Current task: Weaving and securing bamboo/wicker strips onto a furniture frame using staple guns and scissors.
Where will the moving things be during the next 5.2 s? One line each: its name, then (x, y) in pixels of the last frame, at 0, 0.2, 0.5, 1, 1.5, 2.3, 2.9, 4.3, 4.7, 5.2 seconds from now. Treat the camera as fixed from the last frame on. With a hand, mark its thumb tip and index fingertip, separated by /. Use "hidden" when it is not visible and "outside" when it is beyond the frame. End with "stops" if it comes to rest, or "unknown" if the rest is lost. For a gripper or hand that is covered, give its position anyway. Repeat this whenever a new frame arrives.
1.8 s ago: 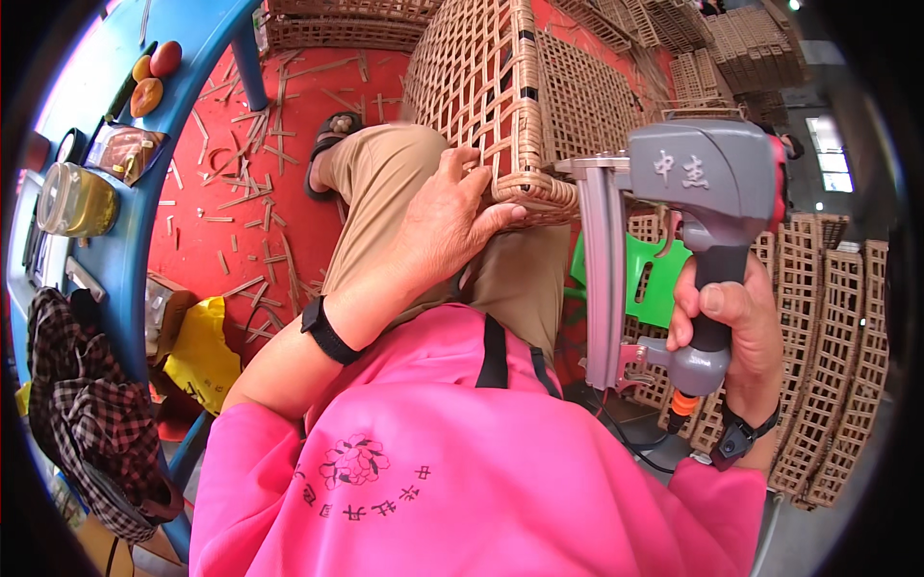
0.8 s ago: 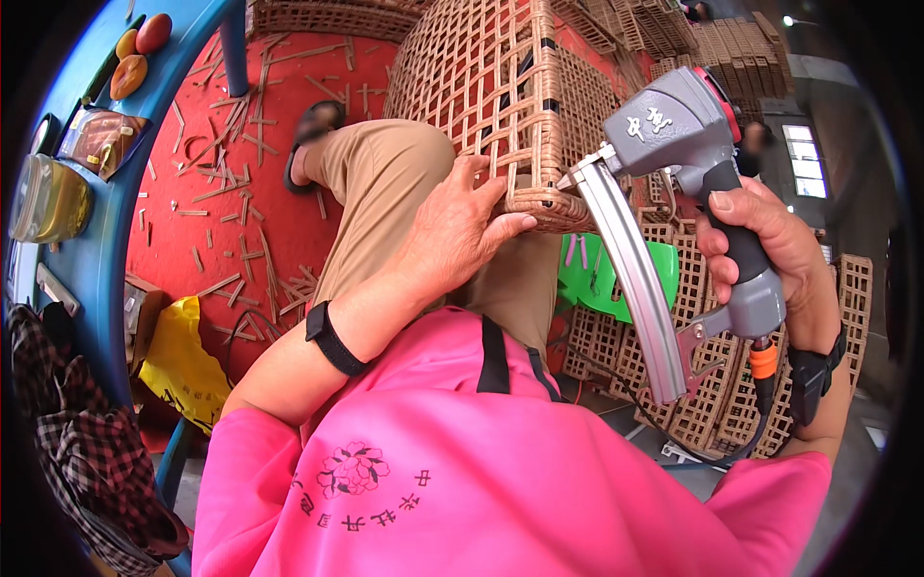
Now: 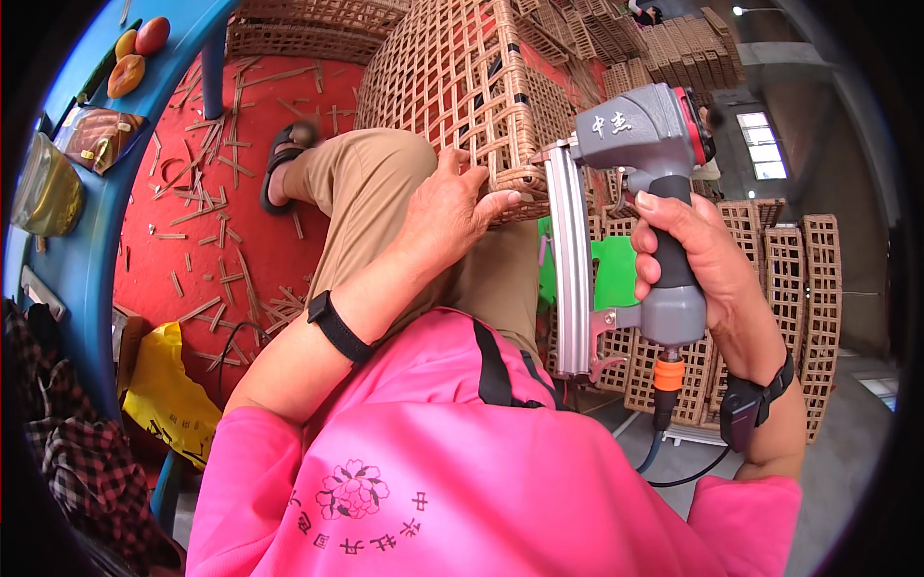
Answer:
grey pneumatic staple gun: (635, 202) (637, 206) (634, 208) (662, 211) (665, 260) (579, 286) (562, 293) (559, 290) (561, 249) (566, 260)
woven wicker furniture frame: (459, 94) (457, 92) (454, 96) (463, 92) (505, 90) (493, 79) (468, 82) (456, 50) (508, 82) (542, 106)
left hand: (513, 197)/(482, 178) (511, 196)/(478, 178) (510, 197)/(478, 180) (502, 200)/(473, 177) (528, 208)/(526, 158) (523, 207)/(534, 164) (529, 207)/(527, 167) (534, 186)/(494, 185) (501, 162)/(474, 175) (505, 156)/(483, 168)
right hand: (642, 194)/(644, 212) (636, 190)/(643, 205) (638, 187)/(647, 197) (650, 214)/(648, 223) (668, 276)/(655, 270) (585, 292)/(577, 284) (570, 285)/(567, 276) (561, 280)/(561, 268) (547, 276)/(566, 257) (543, 277)/(558, 267)

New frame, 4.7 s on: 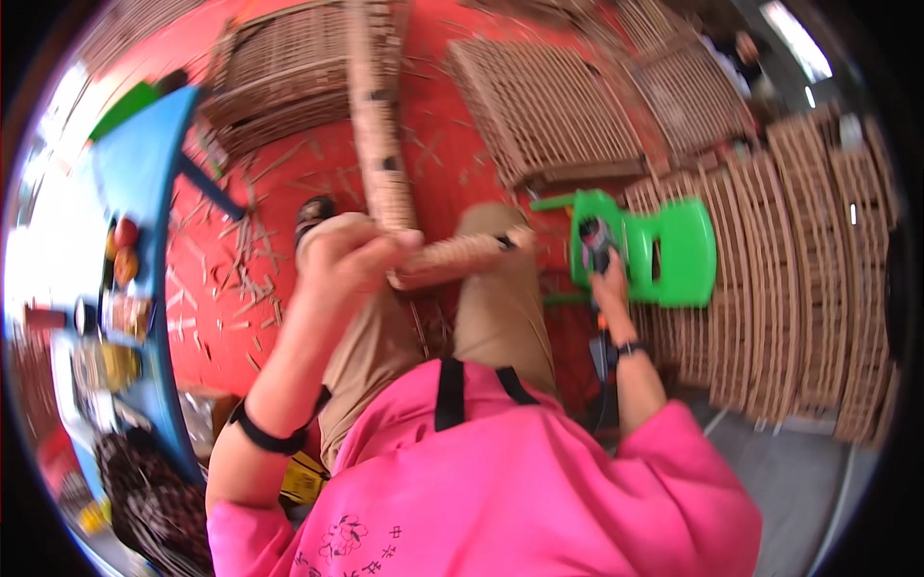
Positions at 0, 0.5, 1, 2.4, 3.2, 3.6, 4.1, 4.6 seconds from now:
grey pneumatic staple gun: (595, 248) (615, 251) stops
woven wicker furniture frame: (384, 144) (442, 142) (406, 148) (335, 132) (340, 138) (328, 101) (335, 81) (346, 97)
left hand: (405, 238)/(395, 255) (396, 239)/(378, 261) (430, 238)/(389, 263) (427, 223)/(409, 230) (429, 224)/(395, 224) (408, 159)/(373, 169) (412, 161)/(388, 174) (414, 161)/(385, 173)
right hand: (594, 276)/(612, 249) (599, 272)/(613, 256) (602, 185)/(612, 175) (334, 200)/(327, 190) (336, 128)/(342, 130) (331, 140)/(342, 140) (317, 111)/(329, 119) (324, 59)/(353, 50)

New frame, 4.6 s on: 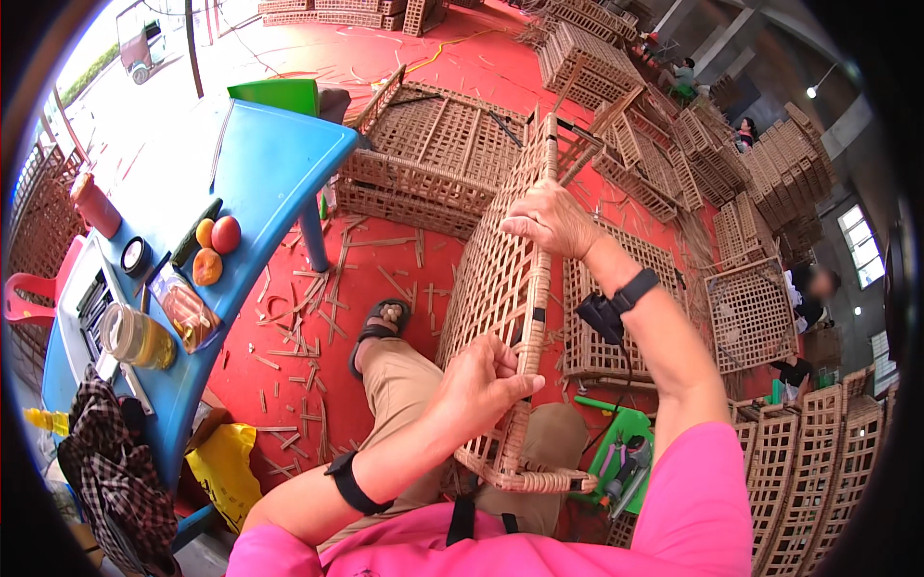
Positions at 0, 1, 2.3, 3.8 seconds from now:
woven wicker furniture frame: (505, 281) (508, 311) (486, 398) (497, 393)
left hand: (537, 380)/(507, 374) (556, 257)/(530, 226) (482, 468)/(483, 447) (494, 464)/(476, 463)
right hand: (502, 227)/(524, 225) (533, 164)/(555, 153) (525, 486)/(538, 454) (489, 473)/(514, 450)

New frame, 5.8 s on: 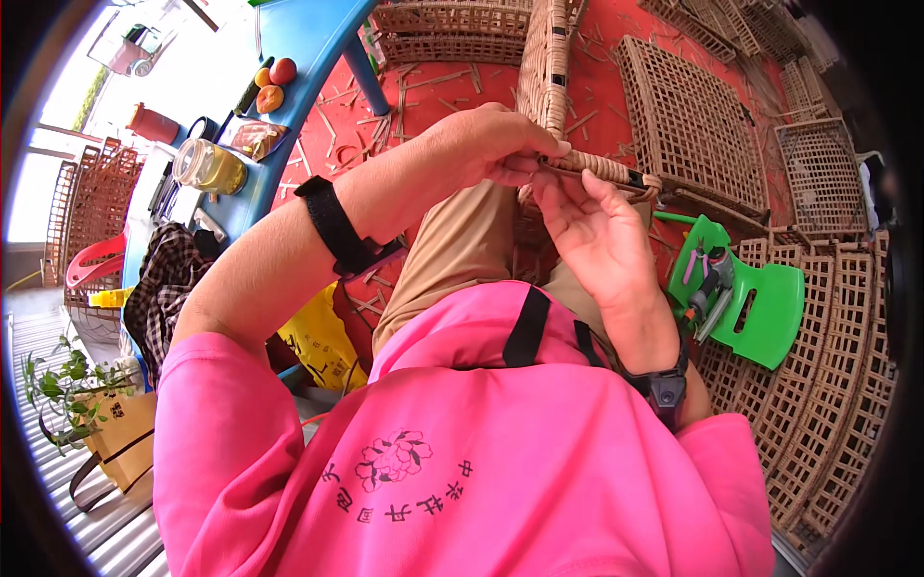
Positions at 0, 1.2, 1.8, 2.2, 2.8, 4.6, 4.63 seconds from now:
woven wicker furniture frame: (546, 79) (533, 92) (549, 89) (563, 93) (572, 61) (563, 44) (560, 46)
left hand: (561, 147)/(557, 152) (553, 140)/(539, 152) (560, 182)/(585, 151) (564, 177)/(585, 153) (571, 153)/(578, 137) (548, 9)/(517, 10) (544, 13)/(515, 10)
right hand: (588, 173)/(571, 169) (580, 185)/(566, 178) (636, 198)/(660, 168) (625, 196)/(632, 160) (615, 190)/(627, 163) (505, 227)/(537, 204) (495, 242)/(526, 211)

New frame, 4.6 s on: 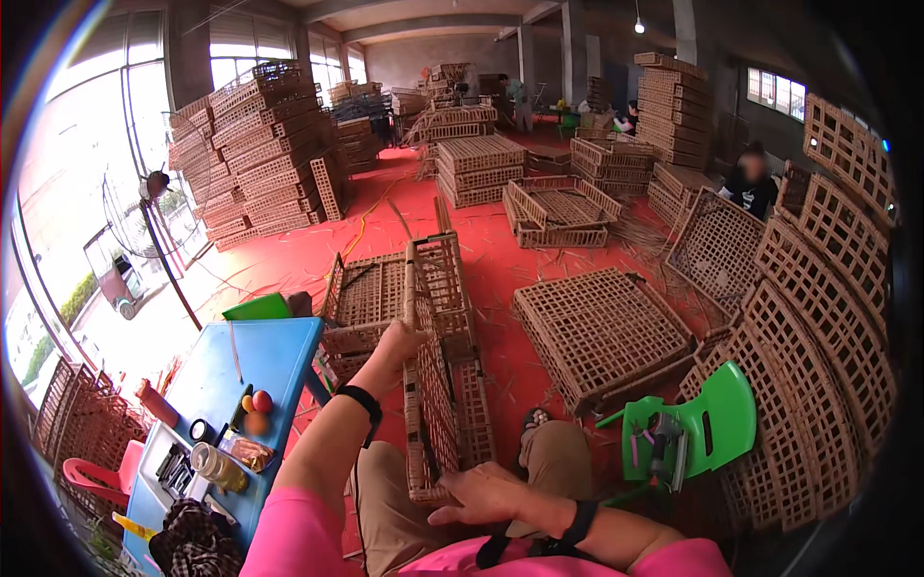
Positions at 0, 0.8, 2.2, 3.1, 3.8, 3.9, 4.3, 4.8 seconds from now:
woven wicker furniture frame: (442, 368) (454, 400) (504, 401) (465, 350) (459, 393) (453, 397) (432, 411) (415, 398)
bunch of wicker strips: hidden (489, 191) (639, 229) (649, 278) (518, 398) (485, 400) (443, 421) (434, 443)
left hand: (430, 337)/(412, 339) (426, 367)/(419, 346) (371, 524)/(342, 499) (317, 291)/(314, 288) (503, 454)/(500, 434) (487, 458)/(485, 434) (453, 484)/(449, 438) (433, 488)/(438, 450)
right hand: (432, 518)/(454, 491) (599, 326)/(604, 302) (624, 293)/(624, 275) (631, 319)/(648, 304) (493, 490)/(493, 455) (500, 500)/(492, 464) (490, 473)/(487, 458) (450, 463)/(455, 460)

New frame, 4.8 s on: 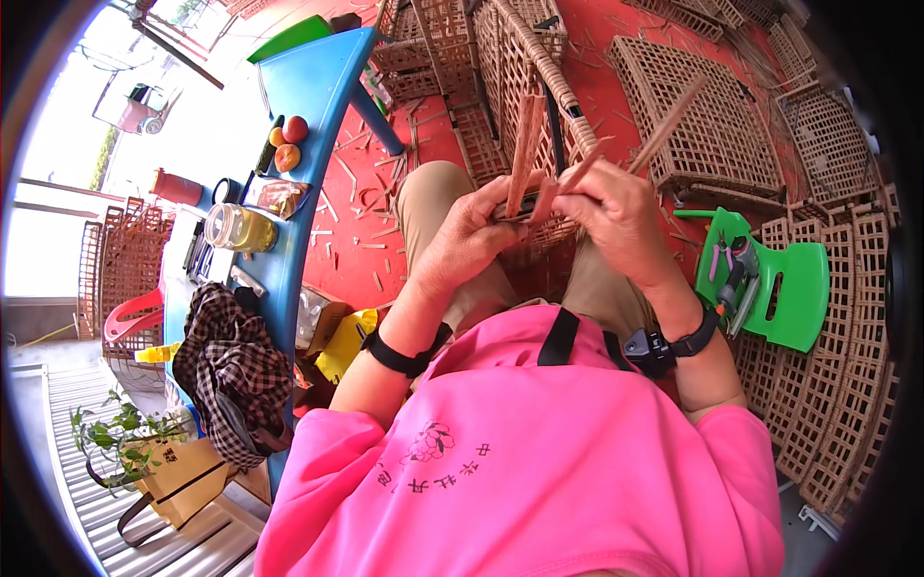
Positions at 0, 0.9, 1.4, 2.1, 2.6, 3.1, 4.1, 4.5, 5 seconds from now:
woven wicker furniture frame: (513, 101) (512, 108) (514, 115) (509, 128) stops
bunch of wicker strips: (537, 166) (518, 207) (568, 165) (509, 227) (548, 259) stops
left hand: (521, 232)/(536, 179) (523, 235)/(539, 179) (528, 237)/(534, 173) (541, 245)/(540, 196) (540, 286)/(541, 268) (549, 302)/(540, 276) (532, 273)/(521, 261) (518, 189)/(529, 191) (523, 184)/(529, 204)
right hand: (560, 201)/(567, 196) (530, 224)/(539, 202) (661, 178)/(667, 84) (555, 184)/(536, 159) (528, 225)/(534, 247) (525, 230)/(537, 251) (527, 219)/(542, 243) (545, 223)/(545, 243) (527, 210)/(551, 200)

